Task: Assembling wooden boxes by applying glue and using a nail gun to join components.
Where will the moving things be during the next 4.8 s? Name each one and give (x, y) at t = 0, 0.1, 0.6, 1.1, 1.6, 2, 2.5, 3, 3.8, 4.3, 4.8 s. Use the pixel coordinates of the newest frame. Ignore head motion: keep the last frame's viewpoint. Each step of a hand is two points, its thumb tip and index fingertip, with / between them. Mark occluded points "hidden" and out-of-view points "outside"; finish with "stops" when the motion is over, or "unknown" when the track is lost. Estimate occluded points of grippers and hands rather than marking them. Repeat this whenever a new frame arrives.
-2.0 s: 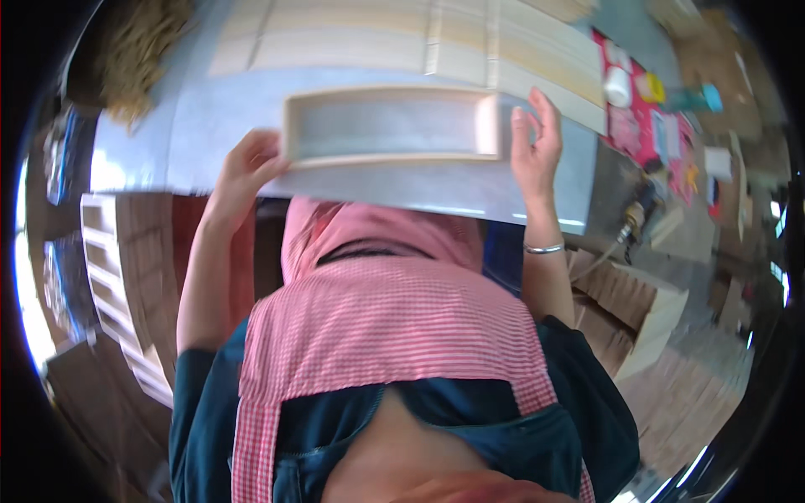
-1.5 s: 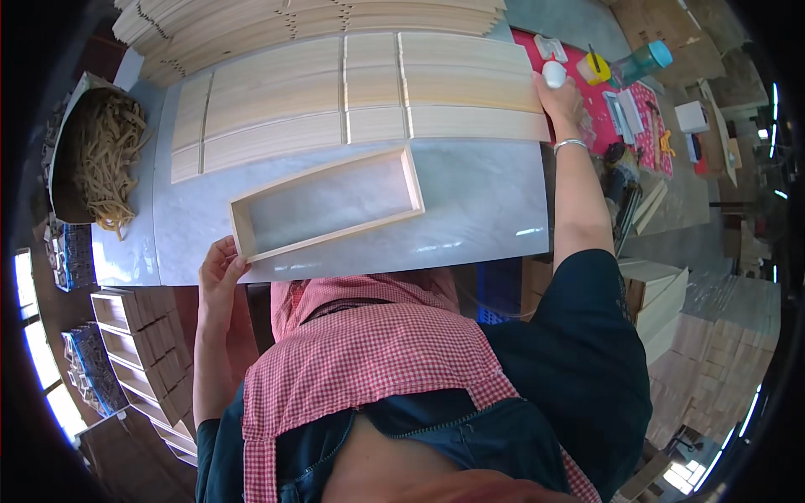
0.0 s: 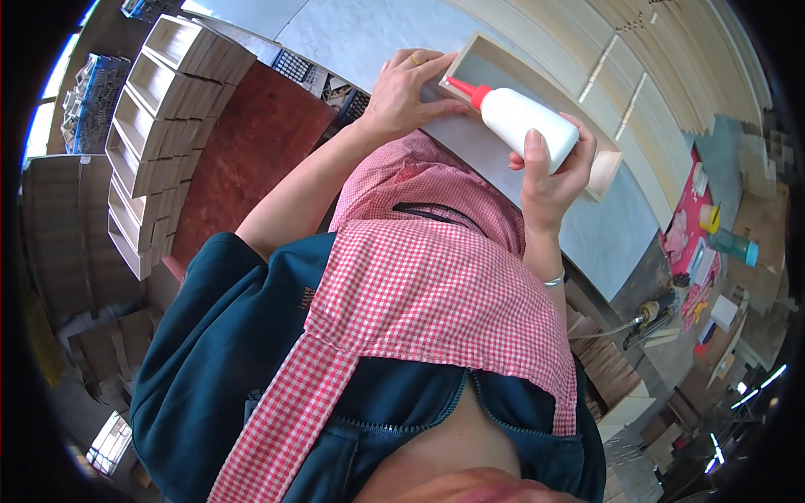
white glue bottle with red nozzle: (518, 121) (524, 112) (543, 79) (581, 109) (626, 171) (642, 205) (643, 229) (609, 222) (563, 171) (609, 236) (628, 261)
right hand: (528, 133)/(559, 117) (529, 126)/(563, 111) (539, 88)/(577, 83) (578, 118)/(611, 115) (623, 179)/(649, 182) (642, 211)/(664, 218) (643, 235)/(663, 241) (621, 237)/(637, 223) (568, 180)/(598, 169) (619, 244)/(637, 239) (637, 271)/(649, 269)

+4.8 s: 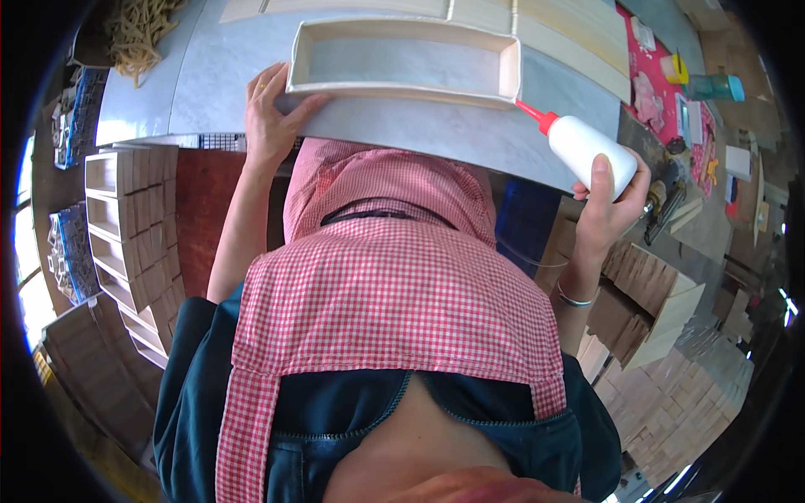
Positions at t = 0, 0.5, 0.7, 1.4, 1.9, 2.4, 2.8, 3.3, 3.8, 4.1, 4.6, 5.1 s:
white glue bottle with red nozzle: (585, 151) (652, 79) (639, 72) (647, 71) stops
thin rectangular wooden panel: hidden hidden hidden (670, 315) (682, 301) (460, 19) (339, 38) (374, 31) (376, 29) (376, 38) (388, 53) (388, 58)
left hand: (323, 99)/(301, 64) (302, 118)/(284, 83) (294, 125)/(277, 89) (288, 106)/(264, 78) (297, 97)/(280, 66) (314, 96)/(293, 59) (286, 61)/(280, 33) (277, 28)/(274, 13) (263, 23)/(276, 10) (272, 84)/(266, 60) (298, 82)/(292, 73) (296, 85)/(287, 79)
right hand: (600, 157)/(617, 148) (650, 85)/(661, 102) (643, 76)/(653, 94) (694, 171)/(701, 185) (688, 284)/(684, 307) (509, 89)/(526, 13) (402, 78)/(383, 1) (469, 80)/(456, 6) (471, 81)/(466, 29) (474, 78)/(466, 17) (479, 87)/(469, 31) (476, 89)/(466, 37)

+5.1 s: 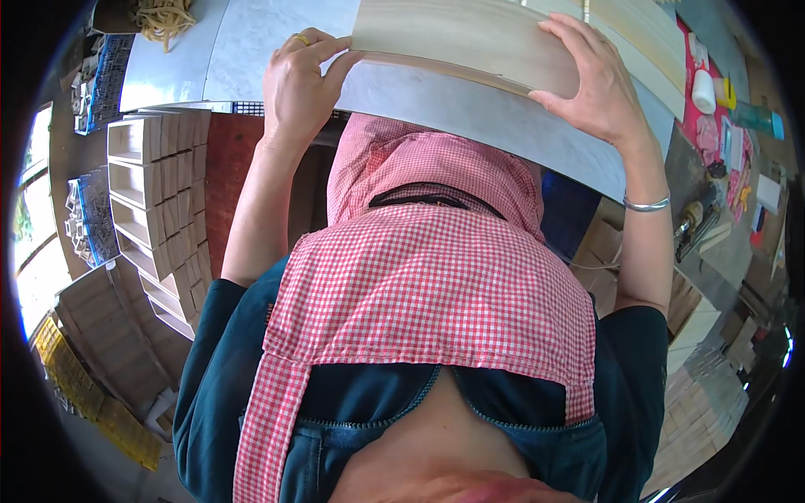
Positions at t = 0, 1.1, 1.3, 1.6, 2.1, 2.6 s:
thin rectangular wooden panel: (463, 38) (487, 38) (488, 38) (496, 47) (516, 46) (487, 45)
left hand: (357, 53)/(347, 44) (345, 55)/(336, 50) (340, 58)/(334, 52) (338, 75)/(333, 67) (489, 76)/(487, 36) (554, 102)/(555, 71)
right hand: (548, 83)/(545, 29) (583, 117)/(586, 121) (583, 116)/(585, 119) (590, 117)/(592, 118) (615, 99)/(618, 93) (585, 54)/(589, 55)

